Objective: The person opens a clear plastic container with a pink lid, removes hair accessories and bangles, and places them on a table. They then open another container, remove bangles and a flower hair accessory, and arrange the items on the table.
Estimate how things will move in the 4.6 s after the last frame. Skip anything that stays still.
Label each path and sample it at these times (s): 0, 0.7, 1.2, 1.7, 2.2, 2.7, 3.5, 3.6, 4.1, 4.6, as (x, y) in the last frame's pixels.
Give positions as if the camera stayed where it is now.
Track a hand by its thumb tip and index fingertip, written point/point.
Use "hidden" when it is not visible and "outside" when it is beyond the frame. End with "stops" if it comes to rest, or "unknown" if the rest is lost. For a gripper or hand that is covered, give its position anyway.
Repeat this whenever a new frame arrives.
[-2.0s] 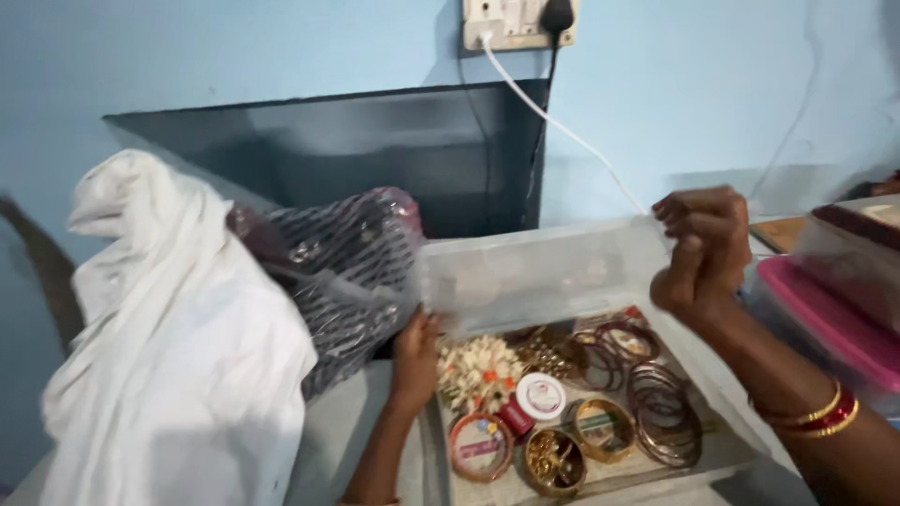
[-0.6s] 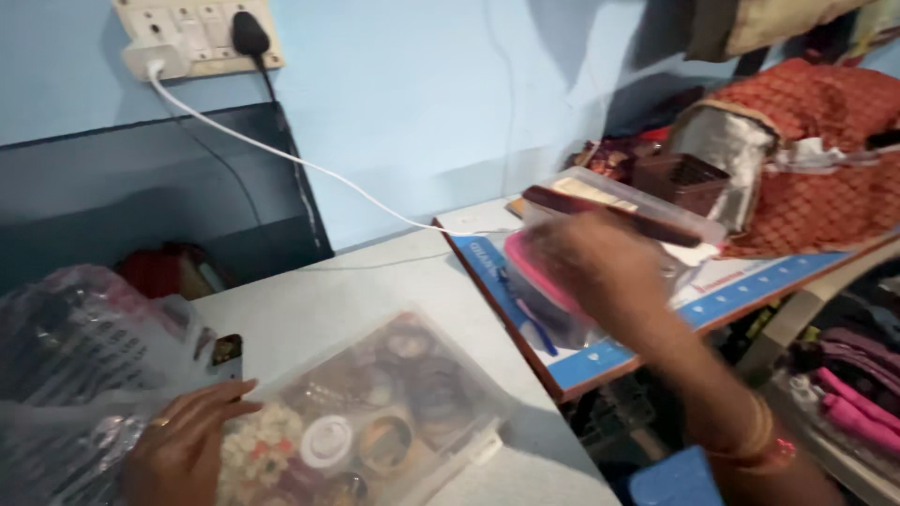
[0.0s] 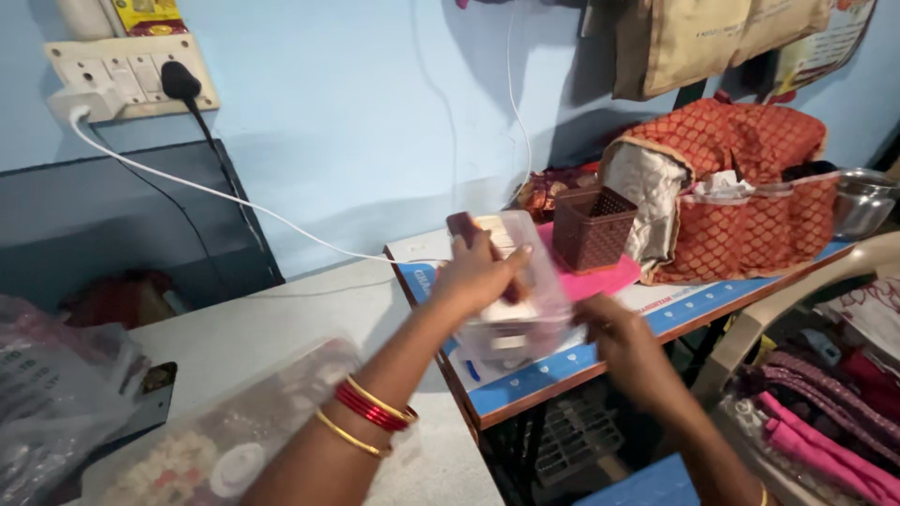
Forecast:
small deep clear plastic box: (509, 288) (486, 288) (490, 288) (496, 281) (498, 284) (504, 297) (508, 279) stops
dark brown comb: (485, 253) (459, 233) (453, 233) (448, 224) (435, 231) (428, 233) (438, 234) (439, 235) (441, 233) (447, 230)
left hand: (529, 252)/(482, 228) (474, 264)/(461, 227) (492, 265)/(457, 226) (466, 250)/(443, 218) (467, 251)/(432, 226) (450, 247)/(445, 236) (458, 257)/(436, 232) (454, 255)/(436, 233) (463, 258)/(441, 230) (468, 261)/(448, 224)
right hand: (595, 326)/(576, 315) (537, 231)/(539, 245) (535, 240)/(540, 276) (540, 268)/(559, 298) (542, 258)/(564, 281) (536, 213)/(520, 234) (541, 232)/(547, 220) (544, 232)/(551, 222) (530, 226)/(542, 214) (534, 235)/(552, 216)

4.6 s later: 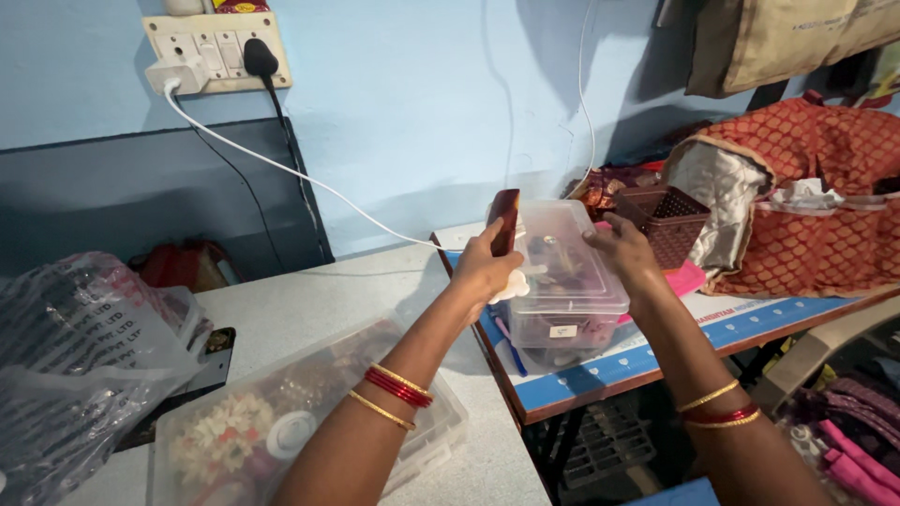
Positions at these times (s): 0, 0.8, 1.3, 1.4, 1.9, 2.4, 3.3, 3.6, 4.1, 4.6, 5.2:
small deep clear plastic box: (562, 277) (568, 272) (540, 271) (532, 273) (525, 276) (524, 276) (526, 277) (527, 275) (525, 276) (526, 272) (529, 269)
dark brown comb: (503, 225) (511, 213) (511, 203) (512, 202) (511, 209) (516, 210) stops
left hand: (521, 257)/(502, 219) (528, 249)/(506, 208) (522, 236)/(512, 199) (519, 237)/(513, 202) (530, 245)/(511, 208) (530, 247)/(519, 209) (527, 247)/(519, 215) (527, 246)/(518, 217) (526, 244)/(518, 213) stops
right hand: (588, 238)/(607, 220) (596, 235)/(585, 223) (593, 238)/(599, 228) (595, 241)/(603, 228) (593, 258)/(604, 235) (593, 247)/(597, 226) (585, 241)/(586, 234) (579, 236)/(590, 234) (582, 239)/(584, 238) (602, 296)/(598, 285) (573, 312)/(575, 287)

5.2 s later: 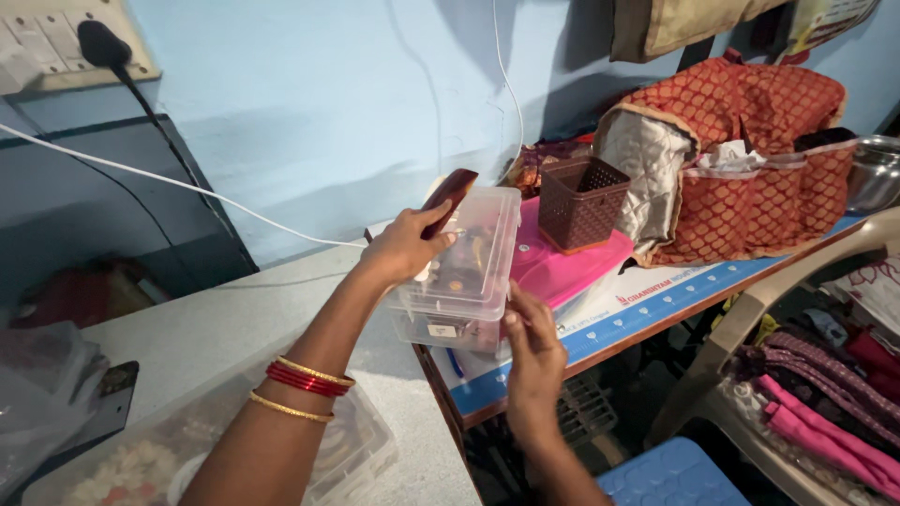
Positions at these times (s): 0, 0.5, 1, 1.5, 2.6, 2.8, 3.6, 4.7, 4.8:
small deep clear plastic box: (460, 268) (460, 272) (459, 265) (462, 262) (464, 272) (463, 274) (462, 276) (497, 263) (511, 259)
dark brown comb: (446, 202) (445, 201) (443, 199) (443, 201) (452, 192) (454, 194) (457, 197) (472, 210) (484, 216)
left hand: (456, 236)/(449, 201) (453, 237)/(445, 205) (452, 233)/(443, 201) (456, 231)/(447, 198) (470, 235)/(458, 197) (470, 236)/(459, 200) (468, 234)/(457, 201) (487, 221)/(477, 207) (501, 221)/(484, 210)
right hand: (508, 312)/(509, 284) (514, 297)/(516, 284) (511, 306)/(508, 282) (498, 312)/(503, 282) (477, 306)/(461, 270) (479, 298)/(461, 270) (533, 236)/(518, 210) (515, 313)/(525, 258) (544, 306)/(549, 252)

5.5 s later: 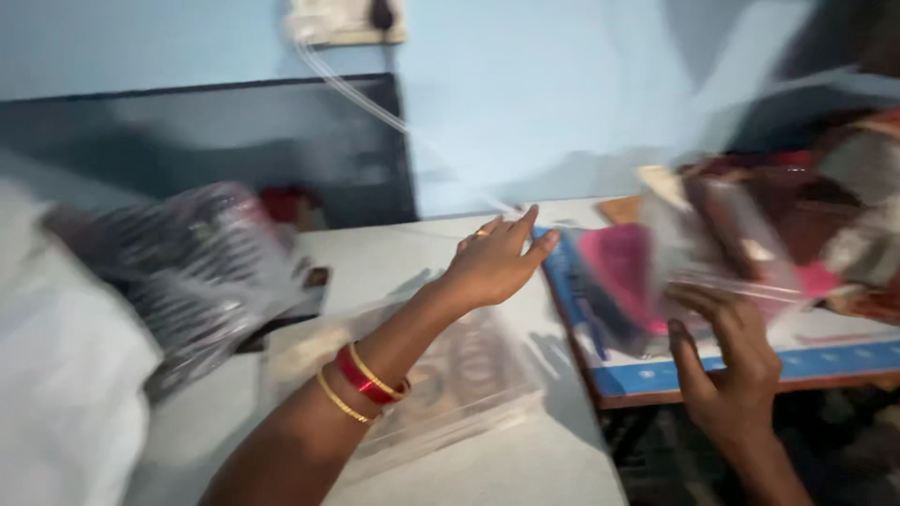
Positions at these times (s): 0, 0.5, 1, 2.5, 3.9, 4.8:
large flat clear plastic jewellery box: (422, 387) (388, 381) (330, 435) (392, 407) (366, 427) (366, 427)
small deep clear plastic box: (717, 253) (612, 255) stops
small bunch of thin maroon bangles: hidden (364, 361) (364, 361) (364, 361) (426, 305) hidden
gold beaded hair accessory: hidden (287, 382) (287, 382) (287, 382) (249, 404) (317, 391)
left hand: (554, 240)/(529, 211) outside/(344, 441) (202, 409)/(192, 371) (233, 327)/(235, 327) (284, 431)/(265, 416) (364, 390)/(368, 378)
right hand: (677, 327)/(682, 294) (524, 420)/(478, 373) (452, 312)/(447, 292) (441, 288)/(456, 299) (457, 295)/(472, 286) (453, 319)/(462, 320)

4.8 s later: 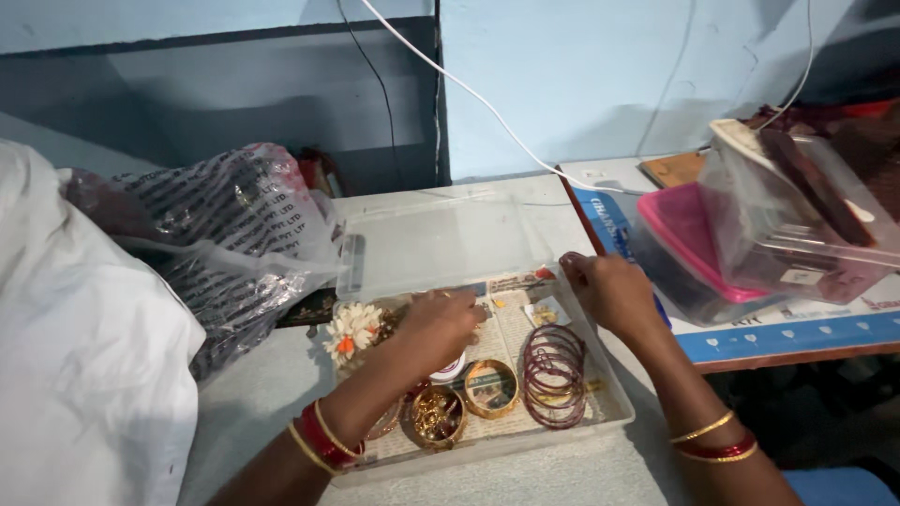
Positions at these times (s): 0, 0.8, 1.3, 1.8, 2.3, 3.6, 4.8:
large flat clear plastic jewellery box: (485, 365) (433, 402) (424, 393) (459, 349) (446, 348) (457, 313) (466, 333)
small bunch of thin maroon bangles: hidden (543, 288) (533, 277) (546, 258) (552, 248) (192, 460) (220, 403)
gold beaded hair accessory: (475, 320) (411, 330) (359, 337) stops
left hand: (478, 329)/(480, 318) (405, 350)/(400, 346) (480, 319)/(492, 314) (474, 292)/(484, 290) (459, 300)/(466, 290) (300, 248)/(314, 247) (339, 260)/(352, 251)
right hand: (570, 271)/(578, 273) (558, 303)/(556, 297) (549, 303)/(547, 283) (562, 287)/(551, 272) (548, 273)/(545, 267) (267, 450)/(250, 434) (560, 225)/(555, 208)

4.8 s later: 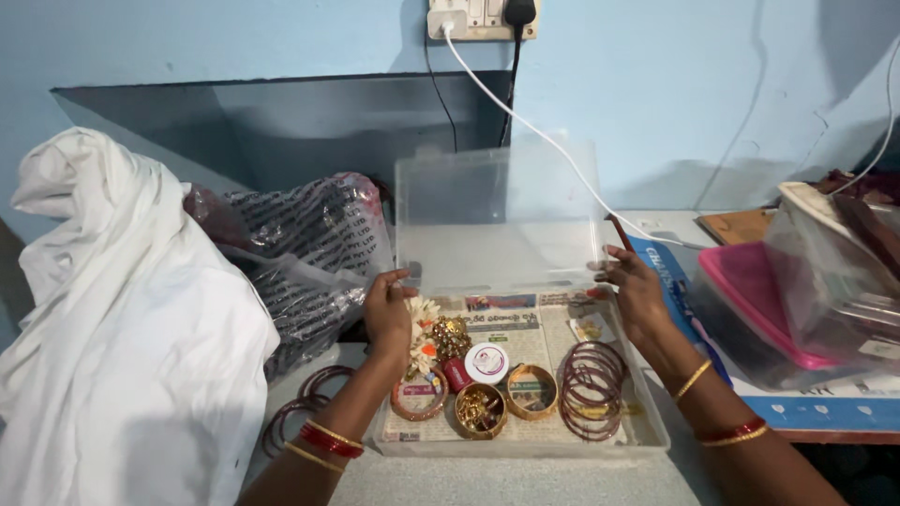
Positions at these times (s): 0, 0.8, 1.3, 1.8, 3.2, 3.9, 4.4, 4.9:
large flat clear plastic jewellery box: (513, 365) (533, 304) (523, 297) stops
large bunch of thin maroon bangles: (593, 389) (593, 389) (593, 389) (593, 389) (593, 389) (604, 317) (540, 390) (533, 418)
wide dark gold bangle: (478, 409) (478, 409) (478, 409) (523, 323) (478, 451) stops
small round white and red jar: (487, 363) (487, 363) (496, 291) (506, 293) (434, 417) stops
orange-gold bangle: (419, 394) (419, 394) (419, 394) hidden (451, 327) (390, 359) (388, 367) (387, 373)
small red hair clip: (456, 374) (456, 374) (456, 374) (476, 297) (452, 281) (424, 393) (408, 391) (408, 391)
left hand: (396, 284)/(409, 277) (432, 234)/(443, 228) (461, 273)/(452, 276) (489, 335)/(472, 320) (462, 310)/(467, 281) (418, 399)/(432, 393) (463, 319)/(466, 317) (465, 323)/(463, 314)
right hand: (608, 270)/(604, 253) (609, 233)/(612, 220) (500, 326)/(504, 282) (514, 314)/(503, 287) (586, 312)/(570, 277) (602, 301)/(590, 304) (528, 380)/(529, 383) (496, 373)/(479, 350)

